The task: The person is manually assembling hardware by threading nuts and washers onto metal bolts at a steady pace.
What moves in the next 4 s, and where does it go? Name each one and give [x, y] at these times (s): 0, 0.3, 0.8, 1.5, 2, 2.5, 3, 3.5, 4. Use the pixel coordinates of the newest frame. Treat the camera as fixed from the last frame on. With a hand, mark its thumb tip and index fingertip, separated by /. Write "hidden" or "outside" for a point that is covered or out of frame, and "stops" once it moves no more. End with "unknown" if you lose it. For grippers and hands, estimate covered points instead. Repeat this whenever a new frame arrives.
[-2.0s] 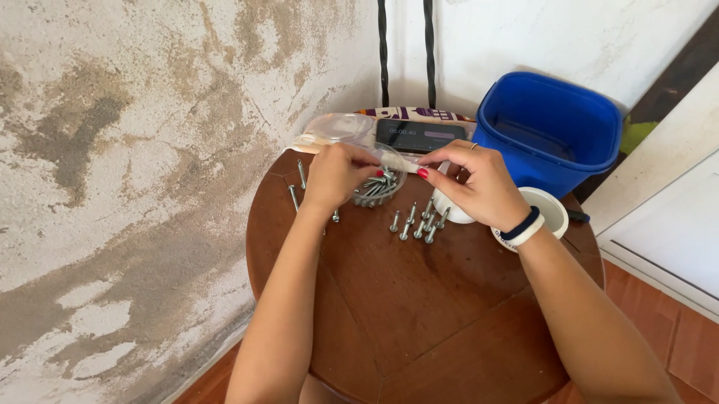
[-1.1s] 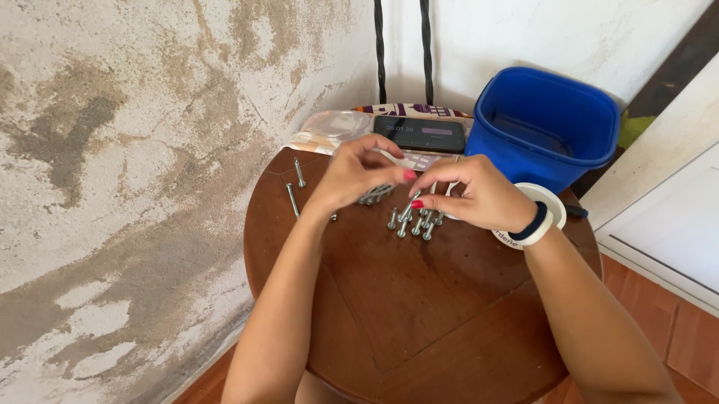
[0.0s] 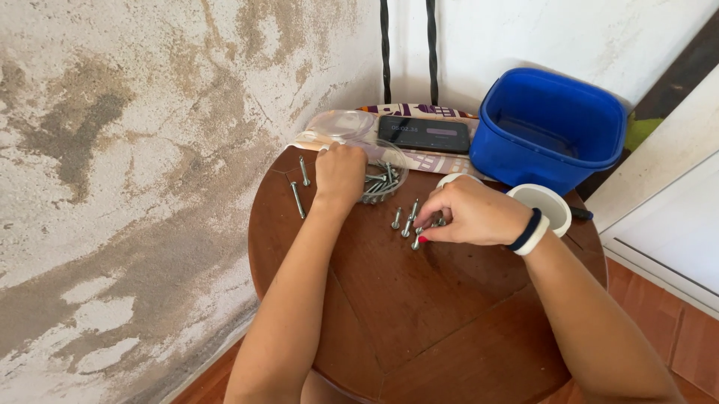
silver metal bolt: hidden hidden [416, 169] [421, 183] [433, 237] [432, 241] stops
silver metal bolt: hidden hidden hidden hidden hidden hidden hidden [421, 164] [450, 202]
left hand: [354, 167]/[356, 170] [363, 174]/[362, 171] [406, 165]/[398, 131] [415, 178]/[414, 156] [376, 187]/[376, 182] [371, 187]/[370, 184] [373, 180]/[365, 173] [420, 172]/[426, 164] [390, 149]/[391, 141]
right hand: [426, 235]/[414, 227] [432, 193]/[427, 189] [435, 163]/[426, 148] [440, 179]/[433, 168] [445, 232]/[440, 229] [441, 232]/[434, 232] [441, 230]/[442, 224] [442, 167]/[437, 156] [452, 189]/[458, 181]

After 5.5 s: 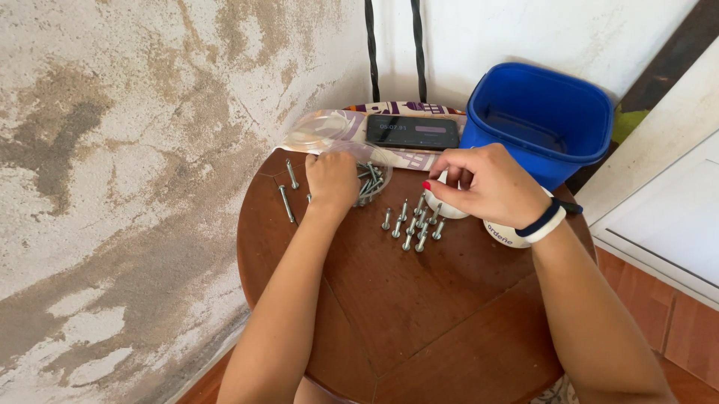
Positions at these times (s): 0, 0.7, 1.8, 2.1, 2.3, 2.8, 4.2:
silver metal bolt: hidden hidden [414, 210] [441, 249] [441, 244] stops
left hand: [348, 179]/[346, 176] [355, 164]/[352, 164] [409, 158]/[401, 134] [358, 178]/[353, 167] [353, 184]/[350, 177] [359, 186]/[352, 183] [407, 160]/[404, 151]
right hand: [432, 189]/[434, 183] [431, 182]/[429, 178] [431, 201]/[431, 194] [451, 238]/[450, 240] [447, 232]/[450, 233] [444, 230]/[444, 231] [425, 173]/[423, 147]

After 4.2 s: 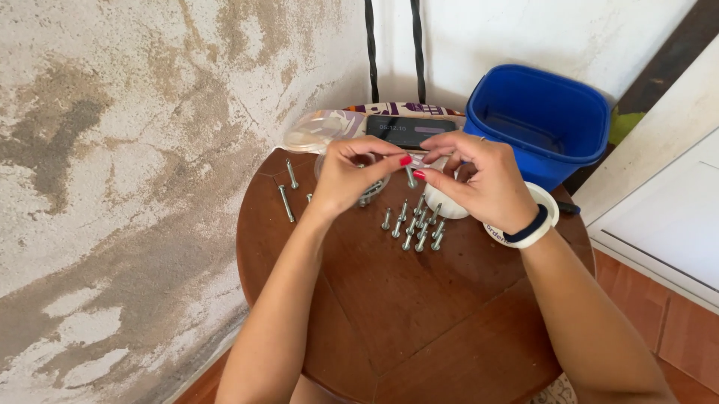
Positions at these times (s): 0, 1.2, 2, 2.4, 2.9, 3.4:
silver metal bolt: [410, 175] [386, 239] [386, 244] hidden hidden hidden
small thin dark screw: hidden hidden hidden [393, 175] [451, 140] hidden
left hand: [407, 160]/[404, 152] [362, 184]/[359, 180] [350, 188]/[350, 185] [399, 187]/[400, 166] [350, 185]/[350, 182] [360, 178]/[355, 170]
right hand: [425, 173]/[424, 148] [398, 231]/[391, 230] [394, 234]/[386, 234] [410, 176]/[401, 166] [459, 149]/[454, 137] [521, 212]/[514, 211]

